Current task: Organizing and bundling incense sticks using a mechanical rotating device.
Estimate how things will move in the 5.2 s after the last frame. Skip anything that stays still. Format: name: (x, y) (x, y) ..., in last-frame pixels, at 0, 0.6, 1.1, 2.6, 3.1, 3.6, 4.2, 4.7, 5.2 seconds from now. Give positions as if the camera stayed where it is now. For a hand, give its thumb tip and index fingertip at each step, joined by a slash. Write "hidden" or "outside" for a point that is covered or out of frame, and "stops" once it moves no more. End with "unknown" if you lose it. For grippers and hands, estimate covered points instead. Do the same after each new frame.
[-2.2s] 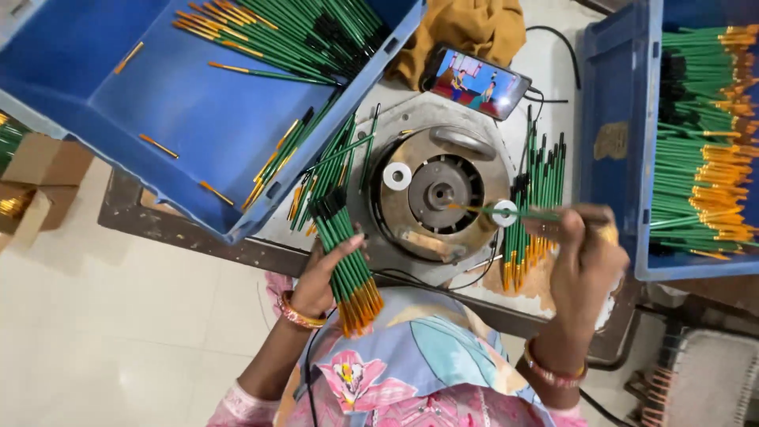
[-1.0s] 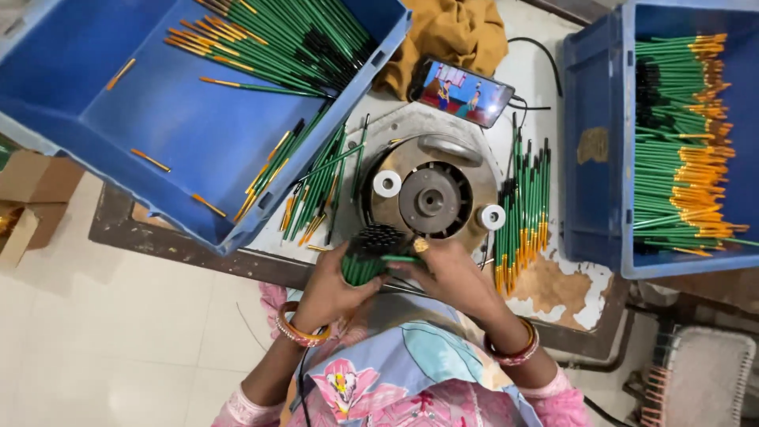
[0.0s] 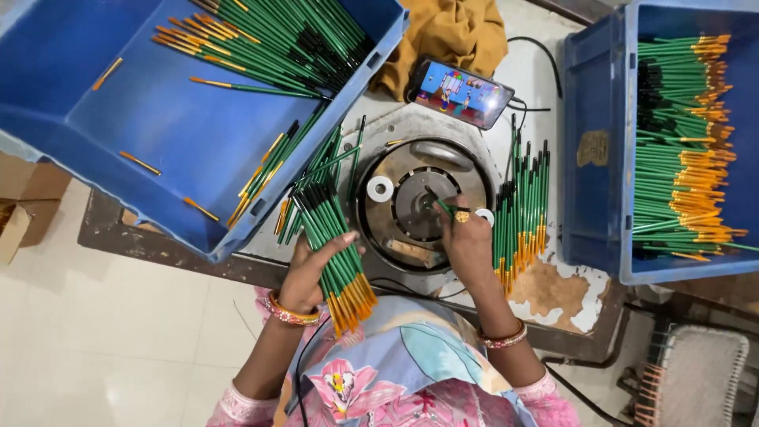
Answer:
large bundle of green paintbrushes: (334, 256) (364, 276) (346, 268) (343, 270) (338, 265) (357, 260) (346, 262) (338, 268) (348, 263)
small bunch of green paintbrushes: (444, 206) (431, 258) (444, 208) (455, 212) (444, 210) (404, 264) (446, 208) (442, 209) (481, 238)
left hand: (347, 238)/(344, 226) (389, 287)/(389, 255) (359, 257)/(356, 243) (353, 255)/(355, 236) (352, 247)/(347, 240) (377, 285)/(375, 261) (359, 249)/(355, 233) (351, 252)/(351, 243) (371, 276)/(373, 250)
right hand: (440, 208)/(446, 203) (424, 266)/(428, 252) (450, 218)/(451, 204) (469, 229)/(463, 208) (445, 216)/(450, 201) (396, 274)/(408, 260) (447, 214)/(448, 200) (445, 220)/(448, 199) (457, 242)/(457, 235)

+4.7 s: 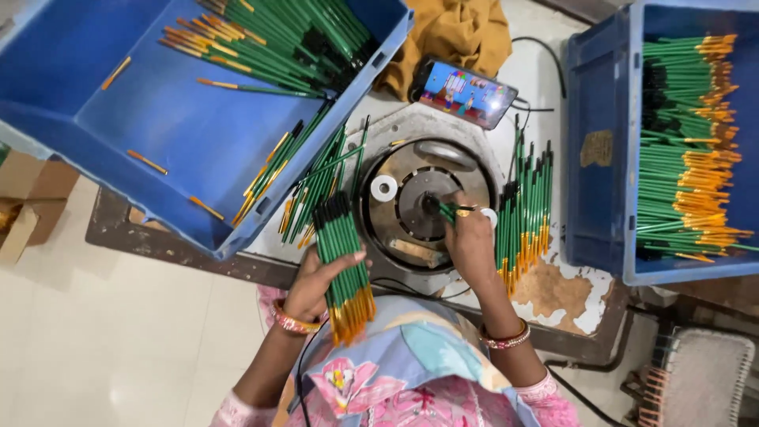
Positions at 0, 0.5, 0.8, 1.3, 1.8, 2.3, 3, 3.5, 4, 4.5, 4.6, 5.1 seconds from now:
large bundle of green paintbrushes: (343, 268) (353, 263) (349, 265) (340, 268) (360, 265) (348, 268) (345, 270) (353, 267) (345, 260) (340, 276) (342, 272) (337, 268)
small bunch of green paintbrushes: (446, 210) (485, 238) (450, 213) (446, 212) (406, 266) (452, 216) (448, 206) (535, 229) (447, 215) (445, 213) (450, 233) (454, 228)
left hand: (356, 252)/(356, 243) (376, 275)/(377, 250) (367, 260)/(364, 242) (351, 249)/(349, 243) (380, 289)/(381, 271) (364, 260)/(362, 249) (359, 261)/(359, 249) (377, 262)/(374, 252) (361, 251)/(358, 244) (358, 270)/(357, 251) (363, 277)/(362, 256) (352, 255)/(349, 242)
right hand: (449, 221)/(452, 200) (461, 242)/(461, 235) (461, 222)/(461, 206) (445, 217)/(450, 204) (410, 271)/(413, 252) (464, 227)/(465, 209) (450, 219)/(454, 195) (502, 227)/(504, 223) (453, 227)/(454, 203) (446, 219)/(449, 202) (439, 238)/(450, 214) (475, 235)/(473, 217)

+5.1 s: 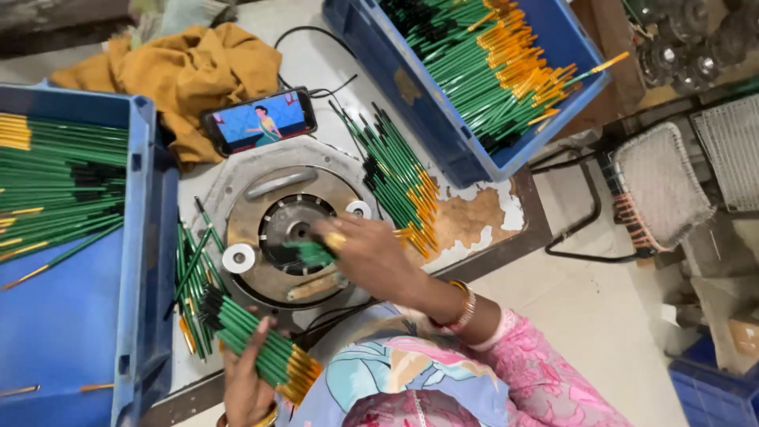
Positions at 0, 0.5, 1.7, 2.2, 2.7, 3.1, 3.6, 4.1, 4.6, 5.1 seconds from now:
large bundle of green paintbrushes: (259, 344) (270, 332) (253, 332) (263, 344) (260, 339) (267, 336) (259, 344) (262, 334) (261, 340) (263, 341)
small bunch of green paintbrushes: (311, 251) (308, 234) (318, 233) (311, 234) (341, 255) (325, 232) (317, 235) (307, 299) (315, 239) (310, 236)
left hand: (263, 324)/(258, 312) (275, 314)/(269, 305) (260, 315)/(250, 303) (266, 326)/(269, 315) (289, 333)/(279, 320) (276, 321)/(275, 311) (254, 324)/(254, 317) (292, 336)/(269, 306) (268, 319)/(261, 310) (262, 322)/(265, 314)
right hand: (335, 242)/(320, 230) (320, 240)/(309, 224) (330, 239)/(312, 224) (322, 242)/(305, 226) (328, 274)/(321, 265) (334, 238)/(324, 222) (324, 242)/(313, 224) (305, 315)/(298, 287) (326, 243)/(308, 231) (322, 242)/(305, 216)

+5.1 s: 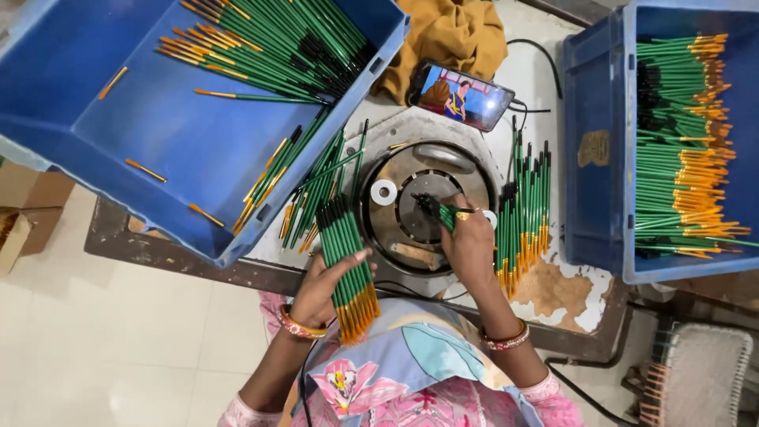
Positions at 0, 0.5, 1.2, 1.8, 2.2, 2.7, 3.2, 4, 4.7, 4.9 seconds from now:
large bundle of green paintbrushes: (346, 269) (355, 271) (346, 261) (356, 268) (358, 271) (347, 262) (354, 277) (349, 270) (364, 264) (350, 267)
small bunch of green paintbrushes: (442, 213) (468, 255) (449, 214) (433, 260) (534, 250) (447, 211) (451, 256) (451, 218) (414, 268) (522, 228)
left hand: (357, 254)/(359, 249) (380, 280)/(380, 260) (366, 253)/(363, 240) (382, 283)/(377, 268) (370, 266)/(371, 246) (367, 251)/(366, 246) (381, 285)/(376, 273) (366, 255)/(368, 248) (384, 282)/(378, 261) (372, 257)/(372, 249)
right hand: (445, 224)/(455, 196) (446, 260)/(451, 243) (450, 219)/(456, 203) (410, 268)/(418, 241) (502, 229)/(516, 226) (445, 220)/(453, 205) (426, 247)/(435, 230) (451, 226)/(457, 210) (408, 269)/(418, 248) (489, 223)/(500, 213)

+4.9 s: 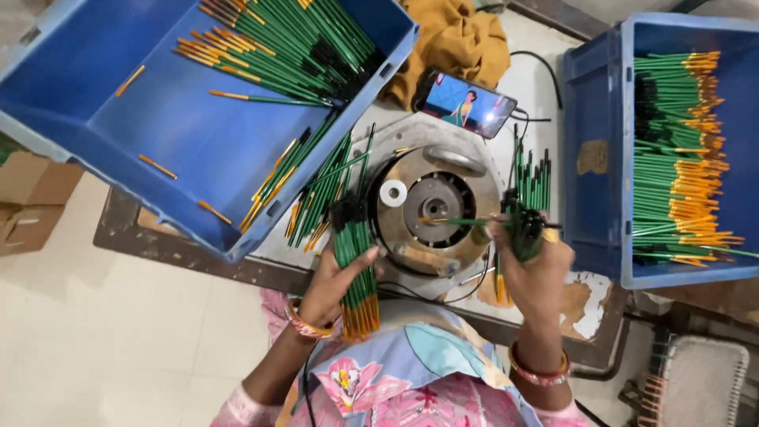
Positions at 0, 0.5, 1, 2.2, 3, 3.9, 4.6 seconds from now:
large bundle of green paintbrushes: (355, 268) (355, 265) (355, 274) (349, 269) (359, 279) (360, 273) (388, 289)
small bunch of green paintbrushes: (524, 234) (452, 224) (465, 217) (447, 223) (530, 258) (499, 231) (481, 258)
left hand: (376, 259)/(377, 252) (372, 253)/(369, 242) (376, 270)/(374, 257) (363, 254)/(357, 243) (378, 273)/(378, 258) (383, 271)/(382, 259) (413, 301)/(405, 274)
right hand: (492, 228)/(503, 219) (454, 235)/(466, 203) (449, 223)/(463, 209) (447, 233)/(456, 212) (496, 231)/(514, 227) (470, 229)/(480, 228) (460, 244)/(454, 243)

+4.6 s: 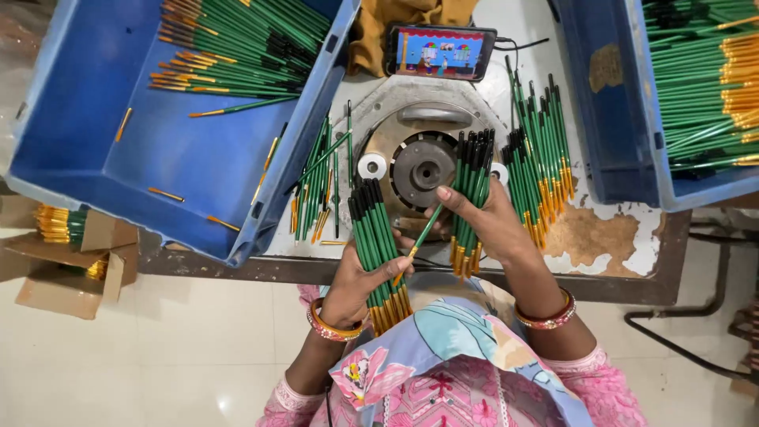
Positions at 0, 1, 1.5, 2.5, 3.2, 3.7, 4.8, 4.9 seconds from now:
large bundle of green paintbrushes: (378, 254) (330, 230) (350, 253) (234, 43) (207, 95) (199, 188) (381, 286) (378, 284)
small bunch of green paintbrushes: (470, 202) (504, 208) (664, 151) hidden hidden hidden hidden hidden
left hand: (403, 261)/(396, 235) (345, 219)/(343, 236) (361, 226)/(354, 207) (271, 48)/(280, 30) (242, 84)/(242, 65) (216, 165)/(200, 145) (397, 250)/(396, 222) (391, 253)/(387, 222)
right hand: (441, 192)/(439, 193) (499, 228)/(503, 214) (645, 136)/(661, 100) (690, 115)/(691, 124) (694, 129)/(695, 138) (678, 130)/(688, 142) (353, 240)/(346, 220) (346, 233)/(342, 217)

